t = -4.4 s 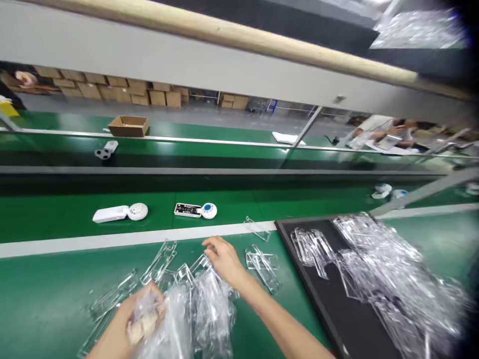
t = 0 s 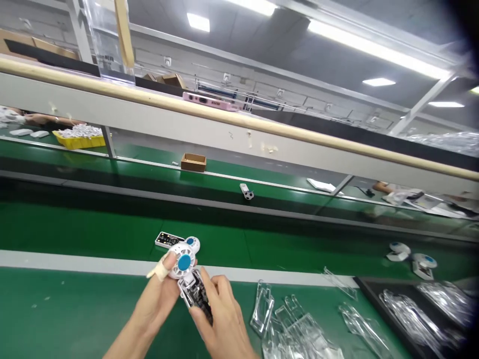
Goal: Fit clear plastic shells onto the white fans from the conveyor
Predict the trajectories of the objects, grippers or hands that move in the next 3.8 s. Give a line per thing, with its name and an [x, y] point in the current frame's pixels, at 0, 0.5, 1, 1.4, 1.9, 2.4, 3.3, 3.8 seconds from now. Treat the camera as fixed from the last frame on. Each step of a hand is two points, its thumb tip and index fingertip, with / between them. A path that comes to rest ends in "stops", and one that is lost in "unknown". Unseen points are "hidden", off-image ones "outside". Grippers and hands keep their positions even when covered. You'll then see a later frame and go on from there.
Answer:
white handheld fan: [189, 279] [212, 282] [209, 311] [208, 235] [167, 224] [167, 224] [167, 224] hidden
white handheld fan: [177, 241] [177, 241] [177, 241] [177, 241] [138, 237] [201, 265] [350, 329] [338, 298]
clear plastic shell: [195, 293] [231, 303] [253, 311] [224, 246] hidden hidden [330, 285] hidden
clear plastic shell: [262, 306] [262, 306] [262, 306] [263, 299] [261, 304] [264, 310] [336, 341] [319, 306]
left hand: [178, 251]/[183, 250] [218, 272]/[217, 260] [236, 293]/[225, 286] [219, 235]/[212, 234] [140, 246]/[153, 237] unknown
right hand: [200, 303]/[200, 265] [224, 321]/[229, 278] [262, 282]/[245, 299] [258, 295]/[264, 294] [268, 315]/[276, 297] [268, 315]/[268, 298] outside/[386, 352] [400, 332]/[389, 300]

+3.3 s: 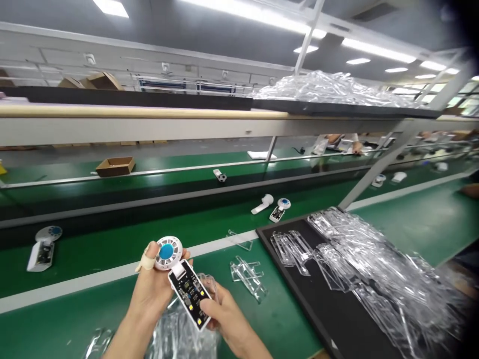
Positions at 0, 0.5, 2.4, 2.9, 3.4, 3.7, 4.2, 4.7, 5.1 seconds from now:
white handheld fan: [182, 279] [208, 253] [154, 232] [132, 235] stops
white handheld fan: [263, 204] [263, 204] [263, 204] [239, 204] [234, 192] [213, 213] [169, 243] [254, 233] [240, 241]
clear plastic shell: [209, 290] [209, 265] [156, 240] [135, 241] stops
clear plastic shell: [239, 240] [239, 240] [244, 230] [251, 227] [262, 221] [217, 226] [174, 255] [263, 242] [247, 250]
left hand: [160, 241]/[165, 244] [211, 229]/[210, 231] [186, 204]/[177, 202] [236, 214]/[233, 205] [223, 201]/[211, 192] [209, 213]/[204, 215] [200, 229]/[191, 227] [221, 245]/[221, 246] [208, 259]/[202, 257]
right hand: [201, 301]/[194, 288] [218, 265]/[223, 240] [248, 246]/[243, 244] unknown

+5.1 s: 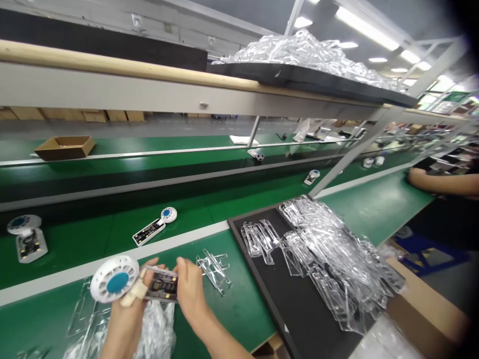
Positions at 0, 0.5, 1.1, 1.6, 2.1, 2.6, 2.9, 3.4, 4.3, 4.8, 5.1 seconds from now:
white handheld fan: [137, 281] [72, 215] outside outside outside outside outside hidden hidden hidden hidden
white handheld fan: [155, 226] [155, 226] [126, 235] [155, 264] [171, 286] [163, 268] stops
clear plastic shell: [160, 284] [76, 225] outside outside outside outside outside hidden hidden hidden hidden
clear plastic shell: hidden [209, 263] [203, 263] [210, 250] [201, 256] [178, 272] [181, 265] [186, 292] [192, 309] [197, 292] [194, 290]
left hand: [153, 267]/[153, 260] [97, 212]/[74, 211] [158, 224]/[150, 215] [170, 223]/[167, 220] [177, 249]/[166, 238] [180, 298]/[187, 278] [186, 291]/[188, 272] [194, 315]/[191, 288] [211, 309]/[194, 310] [192, 287]/[196, 268] [196, 299]/[204, 288]
right hand: [182, 257]/[172, 276] [215, 275]/[213, 260] [210, 265]/[208, 264] [217, 254]/[201, 249] [215, 250]/[200, 254] [180, 262]/[175, 273] [194, 246]/[180, 245] [192, 253]/[187, 265] [203, 254]/[197, 260] [217, 239]/[212, 245] [217, 238]/[211, 249]

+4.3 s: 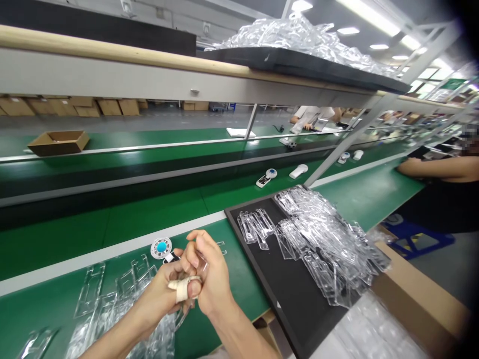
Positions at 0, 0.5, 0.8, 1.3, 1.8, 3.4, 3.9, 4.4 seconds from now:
clear plastic shell: [189, 283] [194, 270] [191, 268] [196, 267] [195, 275] hidden hidden hidden
left hand: [206, 283]/[192, 286] [189, 267]/[193, 251] [193, 277]/[201, 268] [193, 277]/[193, 289] [194, 276]/[188, 292] unknown
right hand: [198, 235]/[193, 242] [212, 222]/[207, 228] [212, 221]/[206, 232] [197, 237]/[191, 241] [193, 265]/[200, 257] [209, 231]/[200, 242] unknown

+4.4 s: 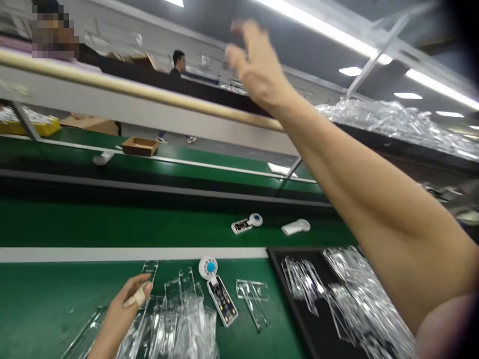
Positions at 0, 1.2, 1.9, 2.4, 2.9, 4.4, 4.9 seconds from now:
white handheld fan: [218, 290] [228, 281] [230, 252] [233, 260] [245, 249] [180, 225] outside
white handheld fan: [247, 223] [247, 223] [247, 223] [247, 223] [247, 223] [247, 223] [160, 206]
clear plastic shell: [254, 308] [250, 261] [230, 267] [231, 277] [237, 263] [184, 242] [89, 210]
clear plastic shell: [253, 290] [253, 290] [253, 290] [253, 290] [253, 290] [253, 290] [256, 279]
left hand: [154, 278]/[152, 276] [215, 245]/[212, 246] [214, 234]/[210, 235] [216, 231]/[210, 225] [229, 221]/[217, 215] [183, 236]/[177, 234] [161, 213]/[159, 205]
right hand: [233, 46]/[232, 52] [246, 263]/[242, 258] [225, 279]/[222, 251] [218, 288]/[221, 262] [219, 273]/[225, 248] [227, 249]/[220, 261] [252, 288]/[250, 288]

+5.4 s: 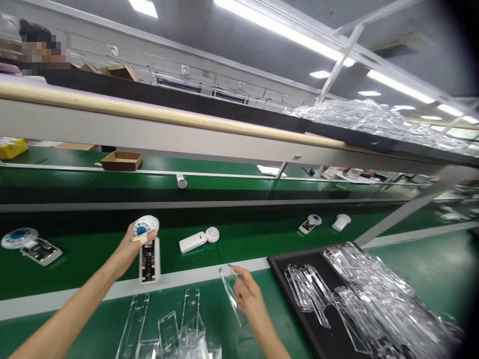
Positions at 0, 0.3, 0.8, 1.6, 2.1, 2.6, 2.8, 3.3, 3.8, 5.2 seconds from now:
white handheld fan: [154, 252] [181, 300] [151, 334] [102, 237] [34, 250] [34, 250] [34, 250] [34, 250] [34, 250] hidden
white handheld fan: [199, 239] [199, 239] [199, 239] [199, 239] [133, 239] [132, 246] [131, 282] [147, 311] [170, 281] [102, 242]
clear plastic shell: [233, 294] [188, 288] [179, 312] [114, 249] [40, 258] [40, 258] [40, 258] [40, 258] [40, 258] hidden
clear plastic shell: [190, 312] hidden hidden [189, 308] [200, 297] [211, 285] [196, 272] [166, 297] [183, 282] [108, 249]
right hand: [234, 281]/[231, 271] [183, 290]/[190, 260] [182, 306]/[184, 270] [188, 290]/[193, 287] unknown

